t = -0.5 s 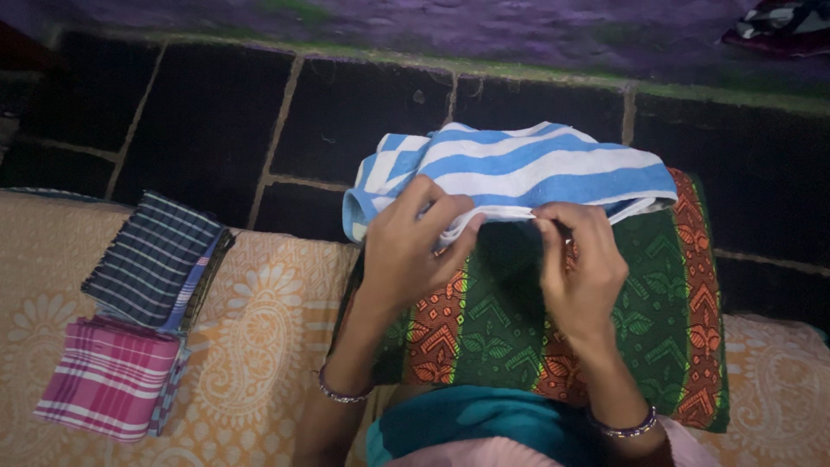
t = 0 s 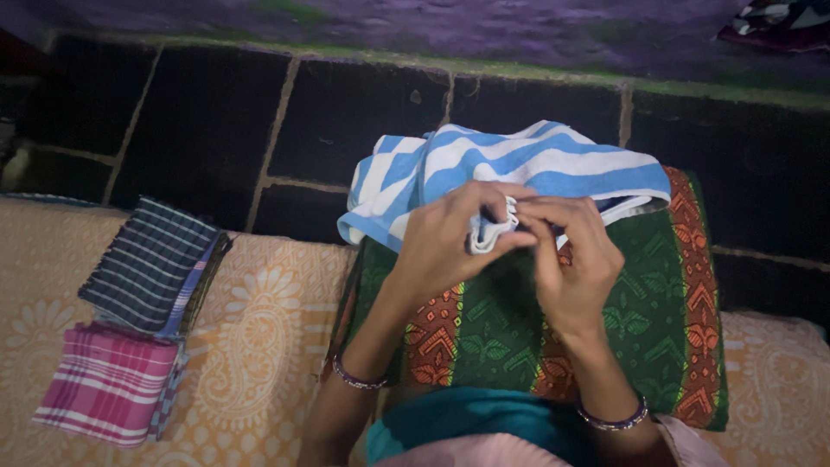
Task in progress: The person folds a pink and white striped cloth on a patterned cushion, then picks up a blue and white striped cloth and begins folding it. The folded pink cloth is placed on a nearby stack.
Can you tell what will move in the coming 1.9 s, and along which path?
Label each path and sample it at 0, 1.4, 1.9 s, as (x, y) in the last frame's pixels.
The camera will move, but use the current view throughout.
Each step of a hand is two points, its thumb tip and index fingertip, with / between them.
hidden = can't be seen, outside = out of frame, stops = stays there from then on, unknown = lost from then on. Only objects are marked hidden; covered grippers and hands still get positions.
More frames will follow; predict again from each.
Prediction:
left hand: (530, 236)/(501, 205) (500, 220)/(514, 197) (552, 216)/(554, 177)
right hand: (530, 216)/(530, 207) (567, 196)/(573, 169) (563, 196)/(575, 181)

